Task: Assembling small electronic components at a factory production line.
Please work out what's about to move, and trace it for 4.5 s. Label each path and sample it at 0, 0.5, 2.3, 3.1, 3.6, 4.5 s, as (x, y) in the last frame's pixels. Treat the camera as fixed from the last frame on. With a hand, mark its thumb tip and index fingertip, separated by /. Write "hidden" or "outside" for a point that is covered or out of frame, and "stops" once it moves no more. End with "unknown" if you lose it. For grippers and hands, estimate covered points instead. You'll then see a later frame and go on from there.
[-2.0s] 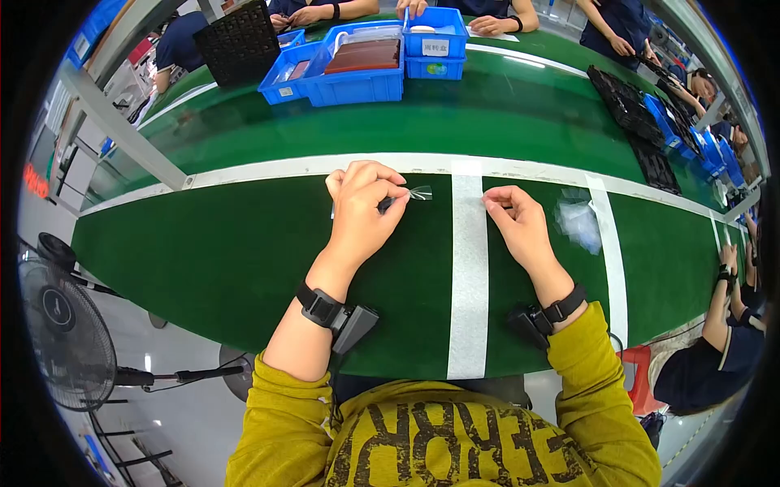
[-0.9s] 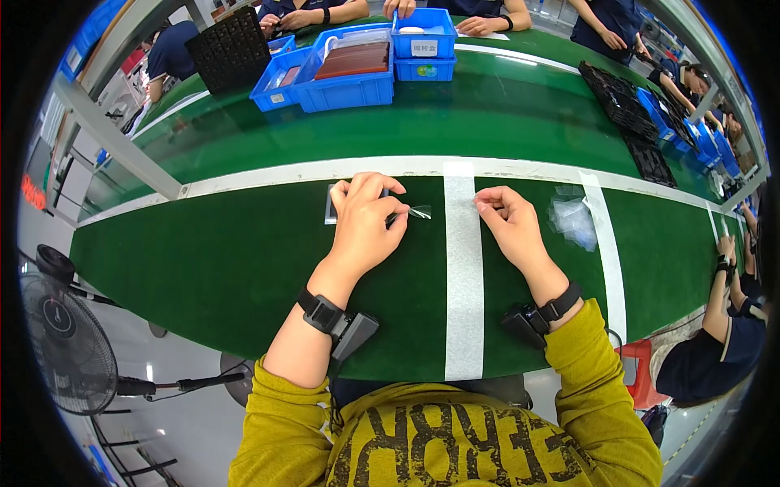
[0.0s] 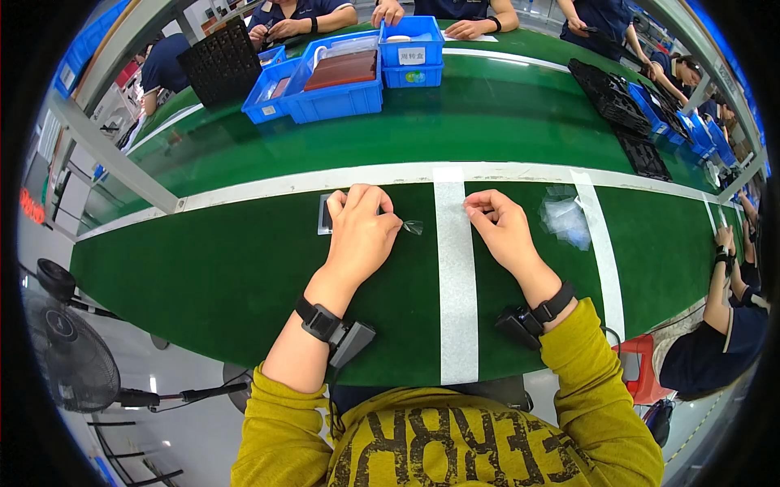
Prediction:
small clear plastic film strip: (409, 226) (412, 220) (410, 222) (412, 223) (416, 231) (433, 242)
left hand: (394, 227)/(393, 226) (395, 227)/(394, 224) (401, 235)/(396, 224) (403, 244)/(395, 212) (412, 239)/(406, 227) (430, 251)/(429, 234)

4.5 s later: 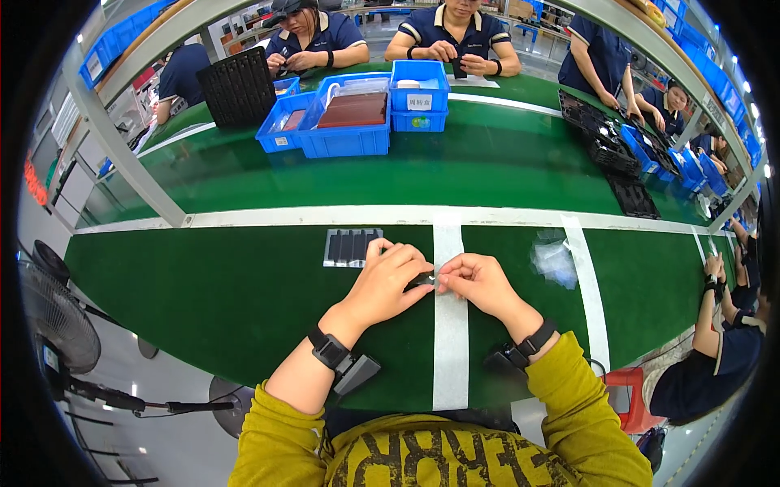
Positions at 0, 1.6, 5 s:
small clear plastic film strip: (430, 280) (418, 260) (412, 251)
left hand: (428, 288)/(427, 273) (410, 264)/(412, 256) (408, 259)/(407, 247)
right hand: (444, 278)/(442, 277) (462, 254)/(458, 252) (460, 257)/(456, 254)

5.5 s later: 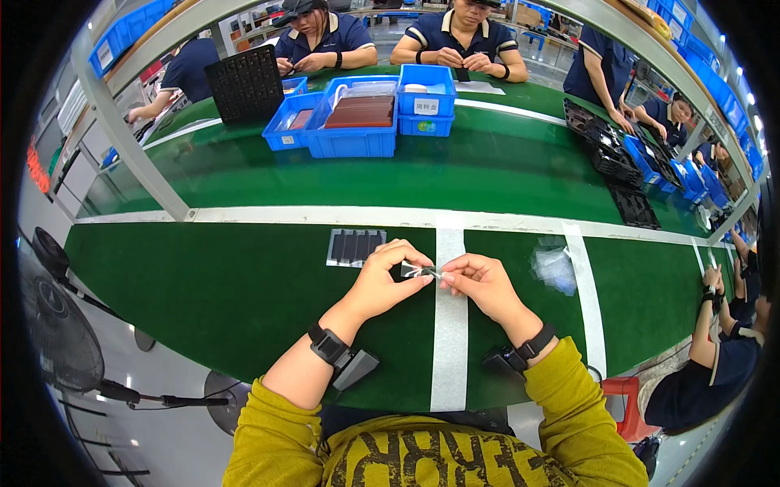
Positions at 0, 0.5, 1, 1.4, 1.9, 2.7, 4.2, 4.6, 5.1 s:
small clear plastic film strip: (427, 272) (428, 274) (429, 265) (425, 267) (415, 269) (431, 278) (379, 366) (430, 271) (492, 215)
left hand: (428, 282)/(428, 268) (426, 285)/(432, 264) (419, 271)/(423, 260) (414, 268)/(418, 260) (406, 261)/(393, 217) (422, 280)/(423, 264) (380, 360)/(409, 343) (423, 265)/(419, 249) (388, 240)/(381, 223)
right hand: (449, 275)/(443, 268) (447, 277)/(440, 275) (460, 260)/(449, 264) (463, 256)/(453, 258) (459, 259)/(454, 260) (452, 264)/(449, 264) (451, 266)/(450, 263) (449, 268)/(447, 263) (510, 232)/(510, 225)

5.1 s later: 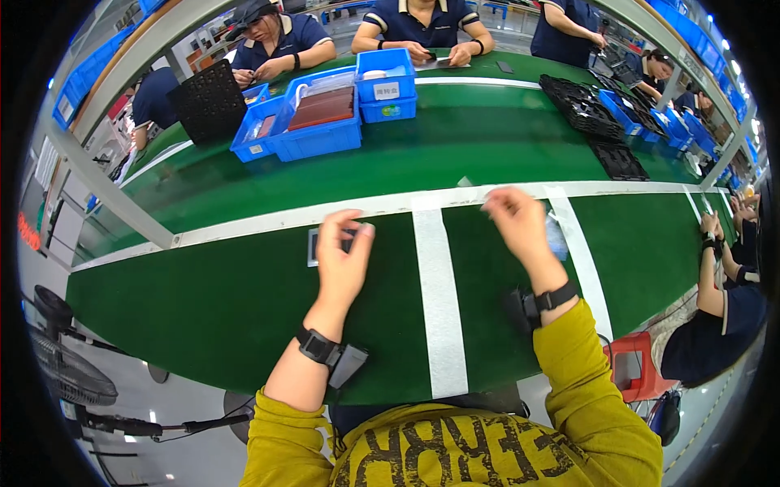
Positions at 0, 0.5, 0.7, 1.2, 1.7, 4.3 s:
small clear plastic film strip: (470, 190) (534, 206) (534, 205) hidden hidden hidden
left hand: (368, 232)/(358, 216) (322, 218)/(318, 212) (321, 219)/(317, 212) (326, 227)/(324, 215) (319, 220)/(318, 212) (347, 234)/(341, 228)
right hand: (492, 205)/(491, 198) (548, 208)/(548, 201) (549, 199)/(546, 189) (532, 201)/(529, 198) (536, 185)/(538, 190) (475, 222)/(476, 231)

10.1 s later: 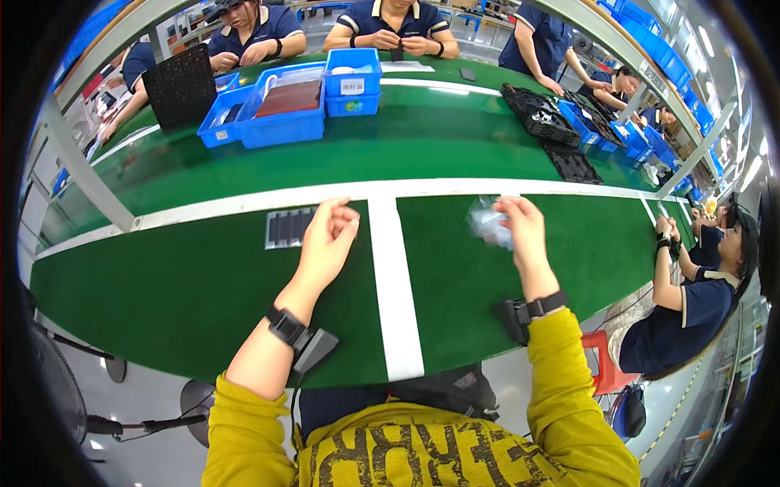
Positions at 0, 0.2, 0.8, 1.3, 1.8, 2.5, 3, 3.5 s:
left hand: (354, 223)/(349, 201) (339, 220)/(343, 240) (288, 203)/(291, 199) (292, 217)/(279, 204) (346, 243)/(347, 240) (336, 226)/(337, 230) (247, 207)/(252, 200) (270, 204)/(287, 211)
right hand: (505, 201)/(498, 199) (457, 188)/(449, 189) (432, 207)/(431, 208) stops

